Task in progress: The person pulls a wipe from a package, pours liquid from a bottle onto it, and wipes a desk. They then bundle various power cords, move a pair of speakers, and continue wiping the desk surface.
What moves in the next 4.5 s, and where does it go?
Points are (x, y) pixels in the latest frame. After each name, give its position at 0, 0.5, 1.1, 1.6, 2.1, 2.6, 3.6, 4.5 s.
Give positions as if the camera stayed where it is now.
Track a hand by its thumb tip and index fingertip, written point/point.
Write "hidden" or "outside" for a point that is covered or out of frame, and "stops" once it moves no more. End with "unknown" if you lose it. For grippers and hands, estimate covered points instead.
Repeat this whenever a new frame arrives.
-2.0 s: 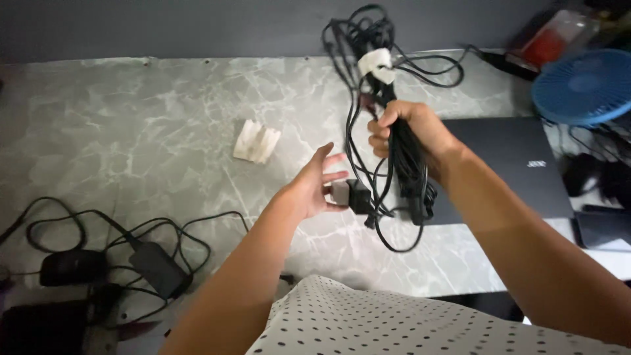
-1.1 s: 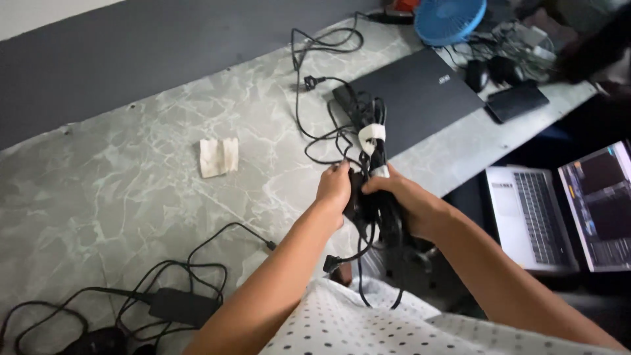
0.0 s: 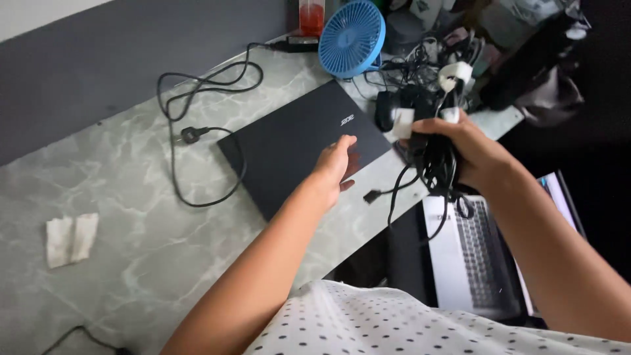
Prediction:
bundle of black cords with white tape: (439, 133) (446, 76) (429, 94) (427, 99) (425, 107) (411, 101) stops
black charger with yellow label: (299, 44) (299, 44) (299, 44) (299, 44) (299, 44) (299, 44) (299, 44) (282, 51)
left hand: (352, 139)/(356, 145) (376, 117)/(371, 111) (368, 114)/(367, 112) (365, 119)/(365, 119) (358, 125)/(359, 126) (283, 162)/(285, 162) (212, 132)/(185, 128) (193, 142)/(164, 115)
right hand: (417, 125)/(413, 117) (433, 66)/(424, 69) (415, 91)/(420, 81) (410, 103)/(434, 60) (412, 92)/(421, 61) (296, 140)/(288, 120) (262, 80)/(259, 67) (275, 63)/(276, 44)

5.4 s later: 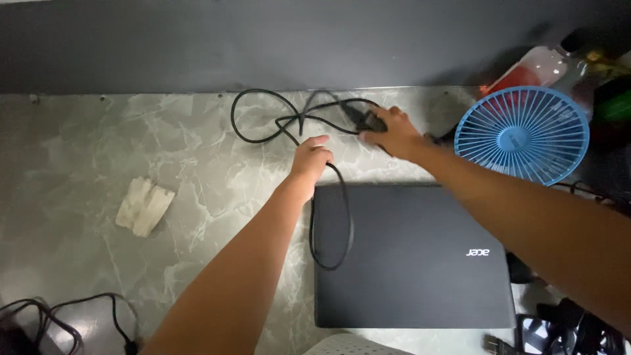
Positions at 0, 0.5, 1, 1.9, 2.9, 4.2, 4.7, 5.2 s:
black charger with yellow label: (385, 125) (378, 145) (406, 144) (384, 150) (354, 189) (323, 211) (326, 225) (461, 332)
small blue desk fan: (522, 136) (500, 132) (550, 127) (597, 127) (534, 139) (541, 128) stops
left hand: (330, 157)/(329, 138) (337, 158)/(326, 144) (377, 159)/(355, 133) (434, 125)/(440, 129) (399, 170)/(409, 172) (260, 178)/(258, 182) (249, 180)/(253, 181) (375, 220)/(381, 222)
right hand: (361, 139)/(372, 109) (531, 126)/(599, 110) (594, 135)/(608, 135) outside (528, 151)/(588, 142) (304, 193)/(310, 151) (306, 214)/(309, 165) (452, 334)/(477, 261)

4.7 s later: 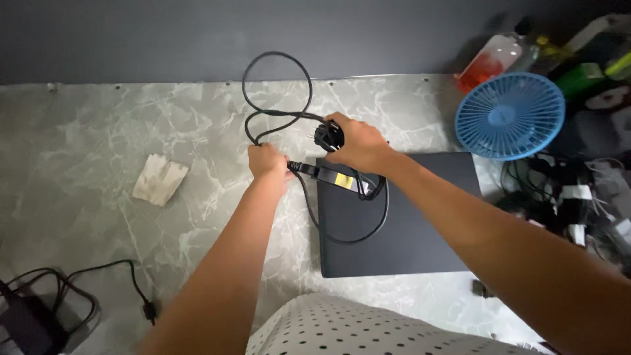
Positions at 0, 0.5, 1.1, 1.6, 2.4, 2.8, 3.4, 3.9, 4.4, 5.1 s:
black charger with yellow label: (342, 179) (465, 242) (616, 291) (607, 236) (580, 242) (580, 242) hidden hidden hidden hidden
plain black power adapter with cord: (32, 323) (32, 323) (32, 323) (32, 323) (32, 323) (32, 323) (32, 323) (46, 307) (45, 310) (9, 275)
left hand: (270, 146)/(272, 149) (387, 165)/(391, 170) (571, 186)/(566, 191) (603, 143)/(579, 153) (584, 186)/(557, 194) (484, 193)/(481, 195) (167, 247)/(171, 240) (37, 303)/(11, 296) (60, 315)/(36, 293) outside
right hand: (330, 161)/(329, 122) (462, 228)/(476, 172) outside outside (628, 207)/outside (570, 180)/(589, 162) (204, 261)/(206, 248) (141, 305)/(146, 278) (122, 311)/(127, 290) outside

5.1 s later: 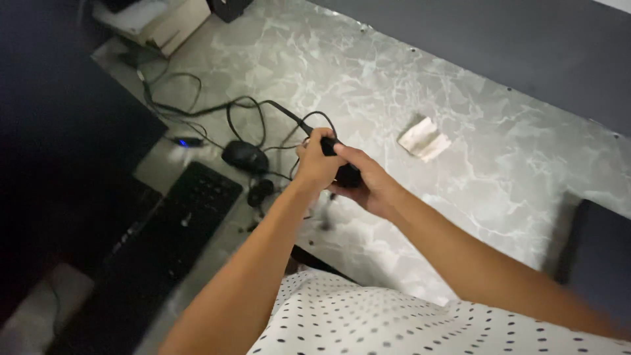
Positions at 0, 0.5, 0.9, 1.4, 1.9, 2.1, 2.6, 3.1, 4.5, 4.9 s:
plain black power adapter with cord: (339, 163) (313, 58) (284, 17) (251, 14) (245, 37) (247, 56) (215, 46) (217, 40) outside outside
white wipe: (425, 139) (425, 139) (425, 139) (425, 139) (425, 139) (425, 139) (425, 139) (417, 141) (307, 4) outside
left hand: (345, 157)/(333, 133) (255, 85)/(249, 79) (286, 95)/(279, 107) (241, 26)/(263, 41) (260, 46)/(244, 62) (257, 59)/(230, 64) (223, 50)/(188, 58) (236, 59)/(195, 39) (244, 26)/(232, 6) (249, 27)/(233, 6)
right hand: (340, 144)/(327, 149) (329, 71)/(328, 72) (287, 11)/(284, 17) (271, 28)/(261, 44) (275, 51)/(286, 51) (292, 73)/(311, 69) (318, 86)/(324, 74) (388, 131)/(416, 120) (280, 11)/outside outside

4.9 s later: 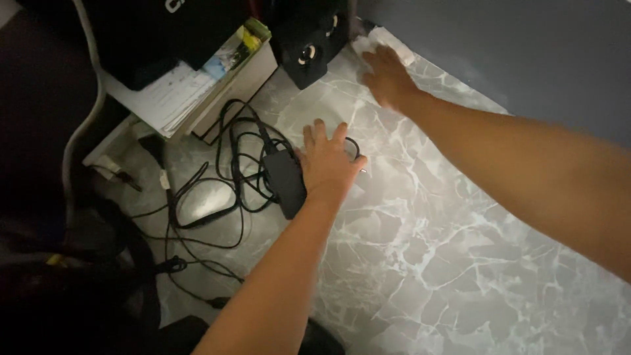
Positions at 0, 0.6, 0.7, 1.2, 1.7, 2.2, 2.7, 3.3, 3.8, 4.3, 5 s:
white wipe: (384, 47) (391, 46) (369, 52) (405, 86) (465, 104) (396, 99) (366, 100) (390, 103) (446, 112) (457, 118) (457, 118)
pair of small black speakers: (311, 47) (311, 47) (311, 47) (311, 47) (311, 47) (311, 47) (308, 21) (320, 52) (344, 96) (344, 106) (360, 112)
left hand: (362, 163)/(343, 126) (359, 161)/(340, 124) (358, 160)/(338, 124) (350, 161)/(331, 128) (344, 159)/(324, 127) (320, 111)/(304, 81) (327, 43)/outside (334, 58)/(317, 12) (358, 118)/(348, 65) (331, 51)/(325, 23) (353, 73)/(338, 57)
right hand: (363, 84)/(359, 78) (357, 78)/(365, 51) (350, 82)/(357, 57) (378, 118)/(387, 94) (400, 122)/(420, 98) (367, 148)/(363, 126) (347, 133)/(346, 114) (368, 137)/(364, 117) (421, 132)/(424, 115) (372, 143)/(343, 80) (357, 153)/(358, 95)

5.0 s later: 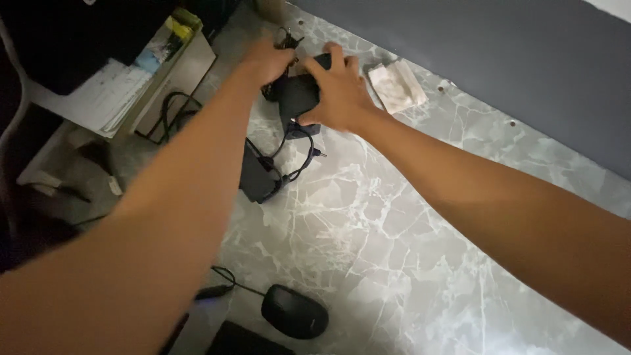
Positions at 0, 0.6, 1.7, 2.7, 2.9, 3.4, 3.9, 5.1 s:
white wipe: (396, 86) (396, 86) (396, 86) (243, 53) (223, 50) (242, 43) (343, 69) (308, 163)
pair of small black speakers: (308, 91) (454, 163) (448, 267) stops
left hand: (293, 52)/(277, 39) (440, 133)/(437, 121) (399, 162)/(398, 154) (236, 147)/(230, 139) (236, 146)/(229, 135) (240, 148)/(232, 139) (235, 146)/(228, 142) (257, 154)/(251, 144)
right hand: (306, 127)/(297, 70) (432, 184)/(465, 141) (439, 203)/(459, 170) (231, 97)/(225, 68) (218, 86)/(205, 69) (220, 79)/(216, 60) (302, 92)/(322, 69) (306, 198)/(295, 181)

